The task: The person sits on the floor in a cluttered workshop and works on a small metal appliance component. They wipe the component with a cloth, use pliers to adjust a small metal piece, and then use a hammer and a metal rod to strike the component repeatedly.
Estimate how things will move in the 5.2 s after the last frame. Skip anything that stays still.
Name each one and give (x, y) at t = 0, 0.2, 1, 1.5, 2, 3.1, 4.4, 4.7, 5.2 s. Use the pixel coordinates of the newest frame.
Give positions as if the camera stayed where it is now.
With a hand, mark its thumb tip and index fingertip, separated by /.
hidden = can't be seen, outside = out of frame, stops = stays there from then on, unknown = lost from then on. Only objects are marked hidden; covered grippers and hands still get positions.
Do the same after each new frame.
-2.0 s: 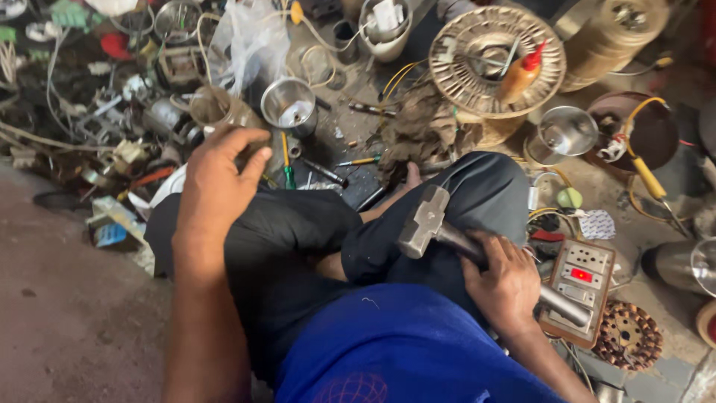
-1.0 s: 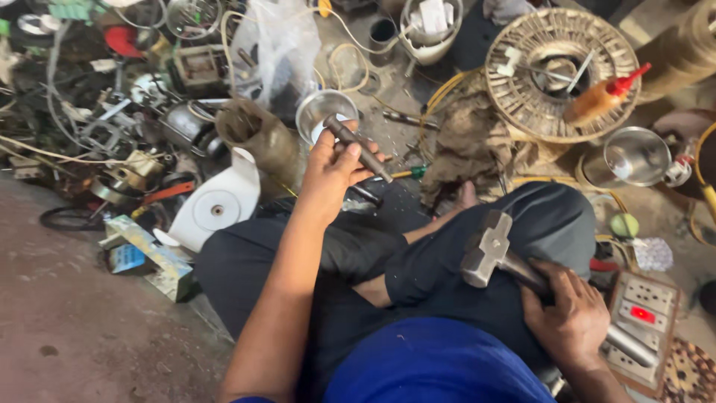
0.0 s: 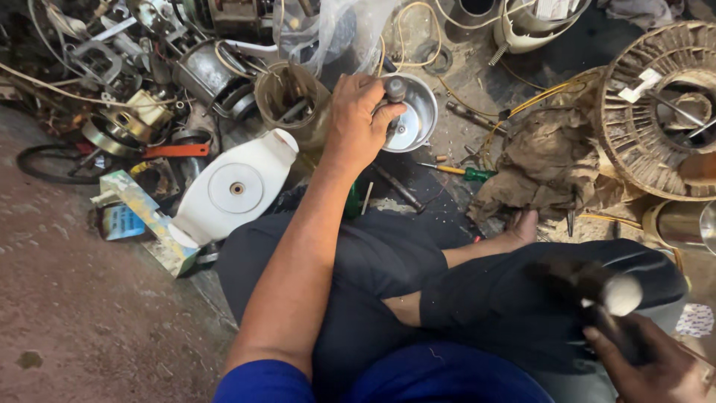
steel sledge hammer: (613, 319) (597, 275) (556, 41) (600, 18) (555, 34) (540, 117) (572, 185) stops
dark metal punch rod: (394, 94) (402, 96) (408, 92) (403, 91) (404, 91) (342, 58) (273, 101) (271, 102) (247, 106)
steel mixer jar with black base: (407, 114) (407, 114) (407, 114) (407, 114) (407, 114) (407, 114) (302, 45) (308, 47) (280, 41)
short steel pipe sleeve: hidden hidden hidden hidden hidden hidden (383, 124) (426, 127) (412, 137)
left hand: (402, 108)/(394, 91) (405, 112)/(399, 86) (407, 111)/(400, 80) (404, 110)/(398, 79) (404, 110)/(397, 78) (369, 62)/(366, 58) (224, 54)/(278, 64) (218, 51)/(274, 59) (197, 67)/(231, 30)
right hand: (594, 334)/(615, 311) (576, 287)/(589, 272) (534, 107)/(558, 29) (560, 85)/(581, 20) (523, 96)/(560, 14) (514, 146)/(539, 123) (407, 124)/(426, 97) (454, 122)/(479, 98) (391, 137)/(396, 127)

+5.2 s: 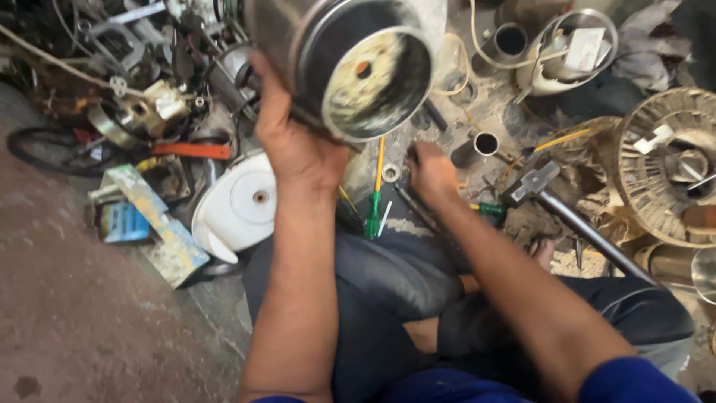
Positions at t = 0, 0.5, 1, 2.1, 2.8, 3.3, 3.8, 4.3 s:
dark metal punch rod: (300, 115) (372, 125) (404, 135) (433, 156) (423, 192) (402, 138) (416, 142) (409, 139)
steel mixer jar with black base: (347, 56) (440, 102) (467, 97) (452, 123) (447, 163) (436, 167) (436, 164) (438, 160)
left hand: (255, 70)/(295, 37) (356, 78)/(389, 60) (403, 87)/(415, 100) (437, 170)/(433, 146) (427, 205)/(436, 182) (423, 142)/(409, 133) (423, 151)/(421, 129) (419, 147)/(412, 131)
right hand: (405, 159)/(412, 149) (502, 227)/(514, 222) (500, 221)/(503, 204) (482, 197)/(475, 179) (498, 170)/(502, 164) (449, 164)/(442, 160) (443, 162)/(444, 161) (436, 160)/(434, 154)

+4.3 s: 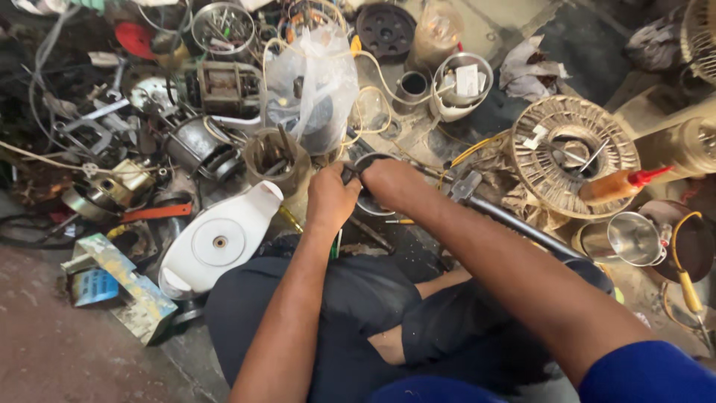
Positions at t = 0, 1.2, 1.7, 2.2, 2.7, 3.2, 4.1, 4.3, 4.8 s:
steel sledge hammer: (509, 218) (509, 218) (509, 218) (492, 212) (507, 220) (507, 220) (502, 220) (508, 219) (482, 174)
dark metal punch rod: (348, 175) (337, 188) (383, 265) (406, 201) (348, 174) (367, 166) (367, 172) (371, 171) (380, 170)
left hand: (357, 180)/(350, 168) (354, 174)/(352, 184) (419, 256)/(415, 257) (404, 221)/(415, 201) (343, 171)/(338, 154) (378, 173)/(370, 157) (378, 180)/(372, 165) (381, 181)/(375, 166) (389, 182)/(381, 161)
right hand: (377, 189)/(375, 184) (448, 226)/(447, 223) (323, 169)/(309, 151) (499, 211)/(503, 198) (392, 199)/(405, 174) (394, 187)/(387, 170) (471, 215)/(482, 198) (470, 214)/(487, 196) (473, 189)/(480, 159)

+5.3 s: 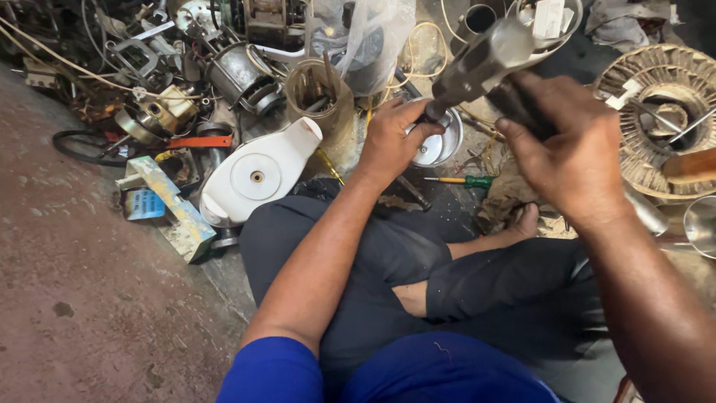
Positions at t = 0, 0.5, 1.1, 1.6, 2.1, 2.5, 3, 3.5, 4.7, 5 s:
steel sledge hammer: (520, 106) (515, 115) (546, 94) (563, 93) (575, 124) (528, 195) (513, 103) (513, 108) (556, 188) (565, 199)
dark metal punch rod: (430, 116) (427, 117) (432, 115) (432, 118) (426, 116) (429, 113) (429, 114) (426, 116) (468, 227) (468, 227)
steel mixer jar with black base: (437, 137) (437, 137) (437, 137) (437, 137) (437, 137) (437, 137) (437, 137) (437, 137) (427, 128) (433, 88)
left hand: (440, 130)/(437, 104) (437, 128)/(435, 101) (439, 129)/(435, 105) (435, 135)/(437, 111) (434, 131)/(433, 109) (438, 129)/(432, 107) (430, 129)/(432, 107) (429, 133)/(433, 114) (439, 163)/(430, 146) (389, 87)/(391, 83)
right hand: (499, 121)/(516, 80) (493, 131)/(504, 82) (521, 113)/(543, 68) (532, 123)/(552, 81) (540, 143)/(564, 116) (512, 207)/(521, 205) (487, 122)/(505, 98) (486, 126)/(501, 97) (533, 195)/(540, 168) (551, 169)/(570, 145)

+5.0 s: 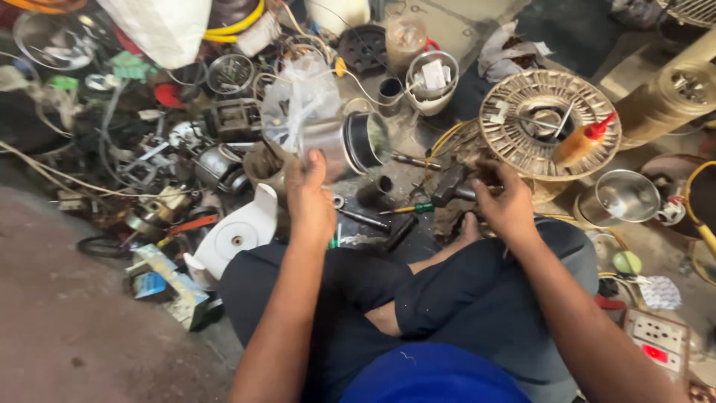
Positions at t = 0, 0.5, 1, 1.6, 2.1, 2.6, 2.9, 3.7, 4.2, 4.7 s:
steel mixer jar with black base: (345, 146) (411, 177) (662, 161) outside (407, 302) (340, 218) (371, 215) (362, 197) (379, 212) (379, 212)
T-handle tap wrench with reamer: hidden hidden hidden hidden hidden hidden hidden (502, 336) (461, 326) (445, 298)
left hand: (316, 152)/(320, 149) (367, 176)/(378, 160) (598, 262)/(565, 225) (435, 288)/(411, 282) (390, 263)/(429, 272) (314, 206)/(338, 192) (332, 194)/(360, 191) (317, 191)/(340, 179) (339, 188)/(363, 186) (337, 191)/(360, 188)
right hand: (471, 184)/(479, 162) (422, 223)/(446, 178) outside/(665, 145) outside (433, 263)/(439, 256) (504, 261)/(509, 245) (515, 257)/(518, 247) (507, 288)/(475, 304) (473, 332)/(432, 265) (454, 337)/(440, 281)

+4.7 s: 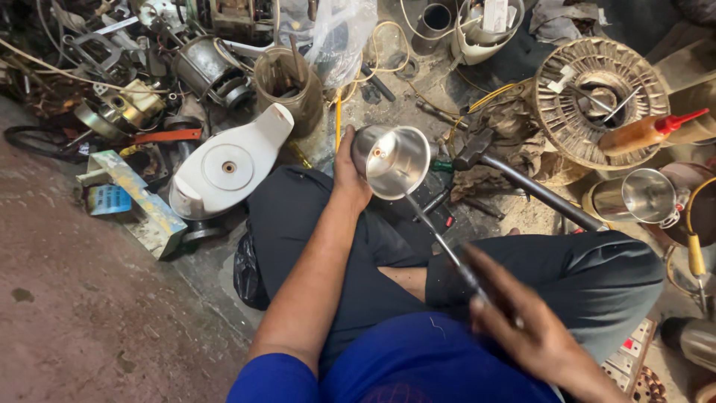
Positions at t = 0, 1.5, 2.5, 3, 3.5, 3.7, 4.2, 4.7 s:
steel mixer jar with black base: (392, 161) (411, 178) (383, 159) (373, 167) (395, 168) (394, 164) (395, 162) (407, 159)
T-handle tap wrench with reamer: (464, 269) (429, 199) (481, 245) (430, 251) stops
left hand: (348, 128)/(374, 130) (397, 143)/(411, 149) (342, 126)/(366, 128) (334, 137)/(364, 131) (347, 139)/(373, 136) (347, 138)/(379, 134) (353, 135)/(378, 135) (365, 134)/(386, 136)
right hand: (470, 309)/(464, 251) (426, 197)/(419, 198) (492, 270)/(488, 238) (444, 141)/(443, 137) (443, 135)/(448, 125) (473, 102)/(471, 102) (405, 172)/(408, 152) (411, 168)/(403, 145)

